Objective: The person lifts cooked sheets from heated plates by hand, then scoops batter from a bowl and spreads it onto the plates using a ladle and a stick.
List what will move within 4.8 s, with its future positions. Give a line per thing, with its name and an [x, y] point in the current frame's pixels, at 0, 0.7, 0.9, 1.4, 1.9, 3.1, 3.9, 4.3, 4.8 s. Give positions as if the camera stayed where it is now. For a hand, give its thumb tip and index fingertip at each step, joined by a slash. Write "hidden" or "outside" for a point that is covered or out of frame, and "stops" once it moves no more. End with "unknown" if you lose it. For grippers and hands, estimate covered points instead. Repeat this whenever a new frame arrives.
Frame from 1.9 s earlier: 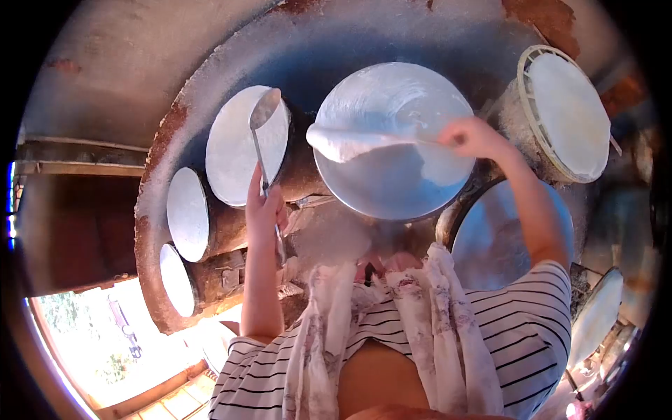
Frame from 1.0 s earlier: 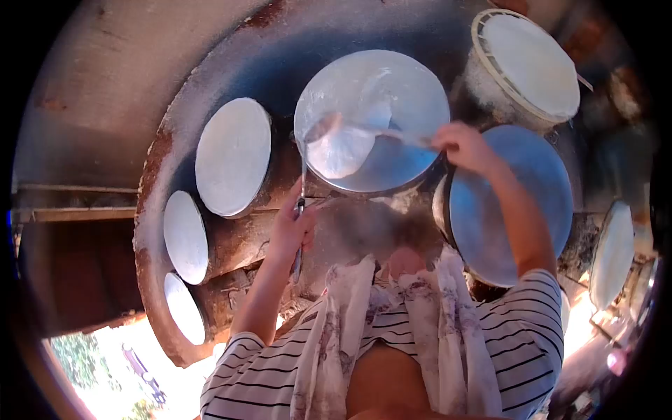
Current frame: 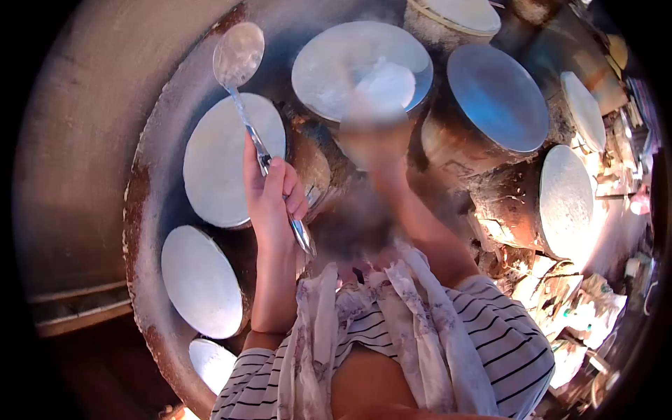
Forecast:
metal ladle: [257, 142] [375, 69] [408, 54] [381, 74] [403, 118] [555, 118] [515, 83] [498, 63] [489, 50]
flat wooden spreading stick: [359, 110] [424, 89] [424, 87] [423, 83] [397, 101] [549, 149] [544, 110] [544, 97] [536, 97]
left hand: [278, 161]/[251, 132] [397, 87]/[370, 64] [416, 69]/[405, 50] [379, 68]/[378, 70] [401, 109]/[402, 115] [552, 112]/[548, 119] [521, 93]/[517, 78] [493, 79]/[492, 61] [489, 60]/[488, 50]
right hand: [380, 140]/[383, 129] [451, 120]/[443, 114] [454, 112]/[448, 96] [458, 111]/[448, 100] [424, 140]/[421, 123] [529, 179]/[536, 168] [535, 148]/[537, 135] [542, 133]/[542, 121] [538, 132]/[537, 122]

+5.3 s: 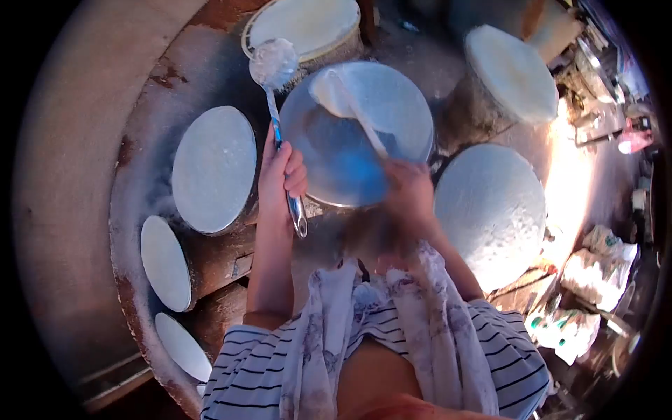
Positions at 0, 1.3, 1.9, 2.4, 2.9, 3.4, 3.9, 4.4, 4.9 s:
metal ladle: [276, 128] [241, 158] [271, 209] [308, 203] [214, 247] [227, 239] [316, 206] [339, 185] [319, 195]
flat wooden spreading stick: [364, 124] [336, 124] [398, 109] [402, 173] [319, 210] [372, 206] [411, 167] [430, 176] [409, 189]
left hand: [284, 145]/[275, 122] [261, 177]/[237, 158] [292, 249]/[272, 225] [322, 222]/[303, 191] [226, 266]/[211, 234] [240, 261]/[223, 227] [331, 230]/[316, 191] [341, 194]/[348, 172] [325, 188]/[322, 191]
right hand: [401, 183]/[391, 167] [388, 114]/[376, 113] [445, 126]/[436, 118] [469, 198]/[456, 191] [319, 246]/[323, 233] [380, 256]/[379, 243] [425, 209]/[426, 194] [427, 215]/[425, 195] [425, 239]/[425, 224]

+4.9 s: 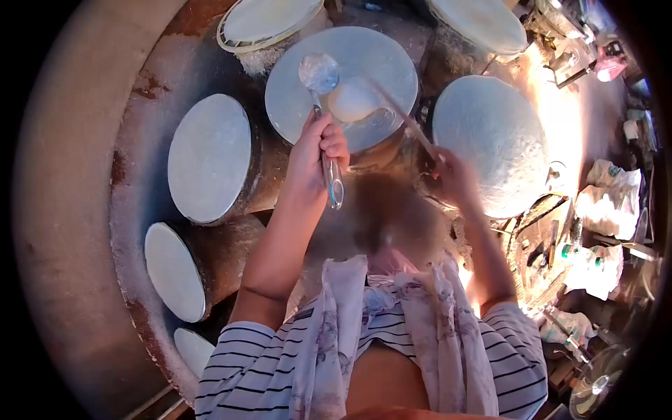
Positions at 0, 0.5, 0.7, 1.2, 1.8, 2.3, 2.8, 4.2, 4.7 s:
metal ladle: [320, 121] [340, 144] [323, 155] outside [323, 419] hidden hidden hidden hidden
flat wooden spreading stick: [406, 120] [391, 83] [380, 160] [260, 340] [155, 294] [135, 231] [116, 230] [171, 187] [160, 199]
left hand: [325, 113]/[322, 116] [332, 148]/[331, 171] [324, 157]/[327, 179] outside outside/[316, 415] [218, 408]/[221, 406] [145, 294]/[144, 288] [198, 295]/[190, 290] [195, 297]/[190, 298]
right hand: [436, 166]/[431, 151] [425, 126]/[417, 113] [415, 167]/[404, 155] [294, 324]/[280, 323] [187, 292]/[185, 285] [154, 228]/[153, 223] [132, 243]/[137, 240] [200, 220]/[206, 210] [188, 225]/[191, 216]

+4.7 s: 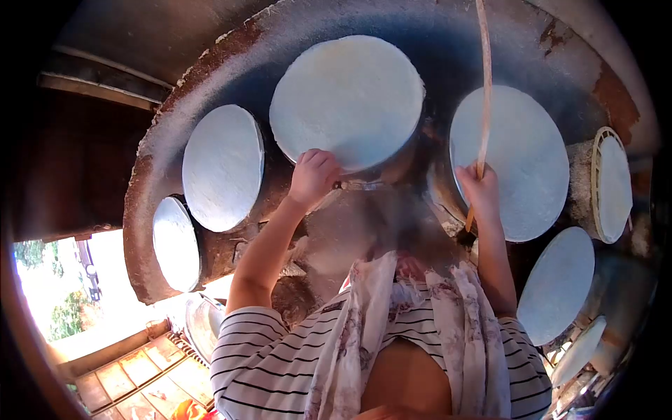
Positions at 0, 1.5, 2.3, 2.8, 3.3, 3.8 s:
metal ladle: hidden hidden hidden [217, 318] [237, 318] [234, 337]
flat wooden spreading stick: [486, 115] hidden [572, 233] [423, 191] [212, 303] [216, 323]
thin round cooked sheet: [346, 104] [636, 194] [615, 185] [615, 185] [615, 185] hidden
right hand: [457, 168]/[473, 178] [632, 243]/[631, 252] [622, 247]/[620, 251] [415, 249]/[425, 255] [235, 302]/[224, 296] [222, 322]/[222, 319]

